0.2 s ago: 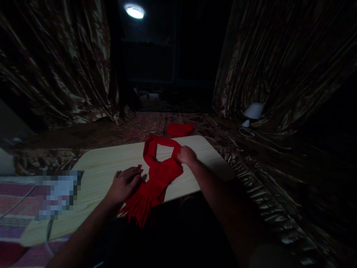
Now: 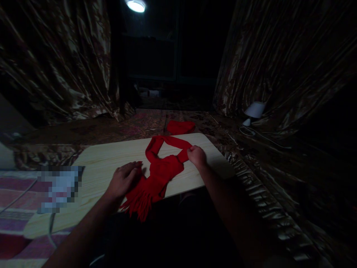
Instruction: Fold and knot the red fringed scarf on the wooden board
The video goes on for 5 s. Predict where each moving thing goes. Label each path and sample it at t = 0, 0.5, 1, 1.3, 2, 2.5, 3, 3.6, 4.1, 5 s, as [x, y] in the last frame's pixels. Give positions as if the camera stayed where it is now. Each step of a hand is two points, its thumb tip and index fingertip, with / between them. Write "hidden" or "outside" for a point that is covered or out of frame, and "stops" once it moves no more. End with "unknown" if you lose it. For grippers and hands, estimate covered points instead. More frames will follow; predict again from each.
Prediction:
red fringed scarf: [162, 170] [161, 170] [161, 170] [161, 170] [160, 171] [163, 170] [166, 167] [166, 165] [166, 167] [170, 163]
left hand: [137, 169]/[141, 165] [104, 166]/[105, 163] unknown
right hand: [189, 150]/[190, 151] [198, 153]/[196, 152] [195, 153]/[194, 154] [195, 152]/[194, 155] [168, 162]/[175, 162] [172, 155]/[171, 150] [179, 152]/[177, 151] [181, 152]/[181, 144] [169, 158]/[165, 147] [204, 140]/[205, 136]

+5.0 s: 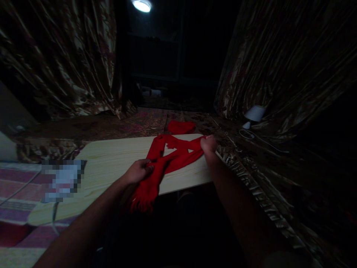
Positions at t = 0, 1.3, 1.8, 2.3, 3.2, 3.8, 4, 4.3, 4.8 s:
red fringed scarf: [169, 161] [164, 161] [160, 164] [161, 165] [170, 156] [171, 166] [172, 161] [178, 151] [176, 148]
left hand: [154, 167]/[150, 171] [126, 149]/[127, 146] unknown

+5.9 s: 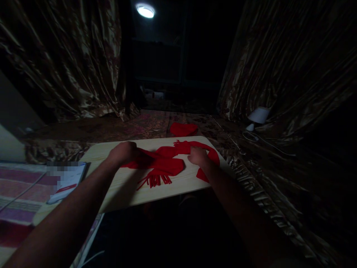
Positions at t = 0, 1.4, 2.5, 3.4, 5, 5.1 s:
red fringed scarf: [167, 162] [168, 158] [173, 160] [167, 131] [155, 130] [155, 132]
right hand: [188, 155]/[188, 149] [177, 144]/[172, 144] [194, 136]/[189, 134] [196, 138]/[193, 132] [194, 135]/[193, 132] [194, 136]/[193, 133]

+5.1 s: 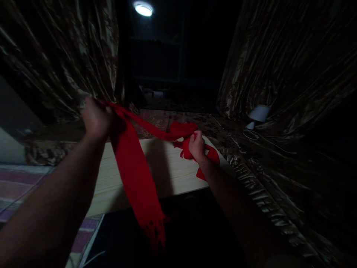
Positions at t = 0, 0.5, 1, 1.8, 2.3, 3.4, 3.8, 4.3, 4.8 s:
red fringed scarf: [153, 132] [155, 144] [158, 144] [163, 148] [167, 149] [161, 136] [164, 143] stops
left hand: [111, 109]/[100, 104] [119, 140]/[118, 141] [128, 148]/[122, 149] [137, 151]/[136, 143] [137, 152]/[137, 148] stops
right hand: [193, 135]/[192, 133] [185, 134]/[186, 132] [180, 146]/[178, 143] [191, 149]/[190, 145] [204, 141]/[207, 139] [193, 129]/[191, 122] [188, 141]/[188, 139] [198, 138]/[198, 136] [195, 143]/[193, 141]

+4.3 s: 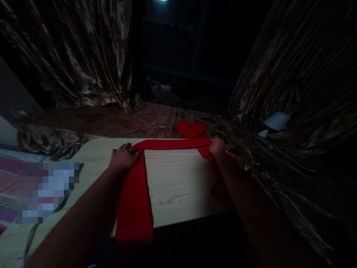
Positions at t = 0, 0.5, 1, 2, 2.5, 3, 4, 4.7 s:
red fringed scarf: [173, 144] [174, 146] [175, 147] [179, 149] [183, 156] [182, 143] [182, 150] [174, 152]
right hand: [213, 144]/[212, 142] [208, 150]/[206, 146] [204, 149]/[201, 149] [215, 173]/[210, 166] [207, 157]/[210, 160] [212, 143]/[207, 138] [210, 150]/[202, 151] [173, 165]/[160, 165]

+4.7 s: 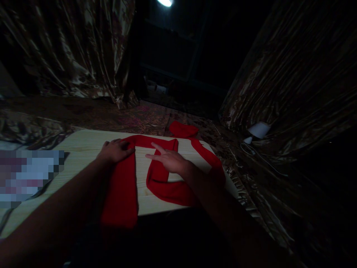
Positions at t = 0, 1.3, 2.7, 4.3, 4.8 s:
red fringed scarf: [165, 149] [163, 145] [170, 154] [163, 171] [162, 169]

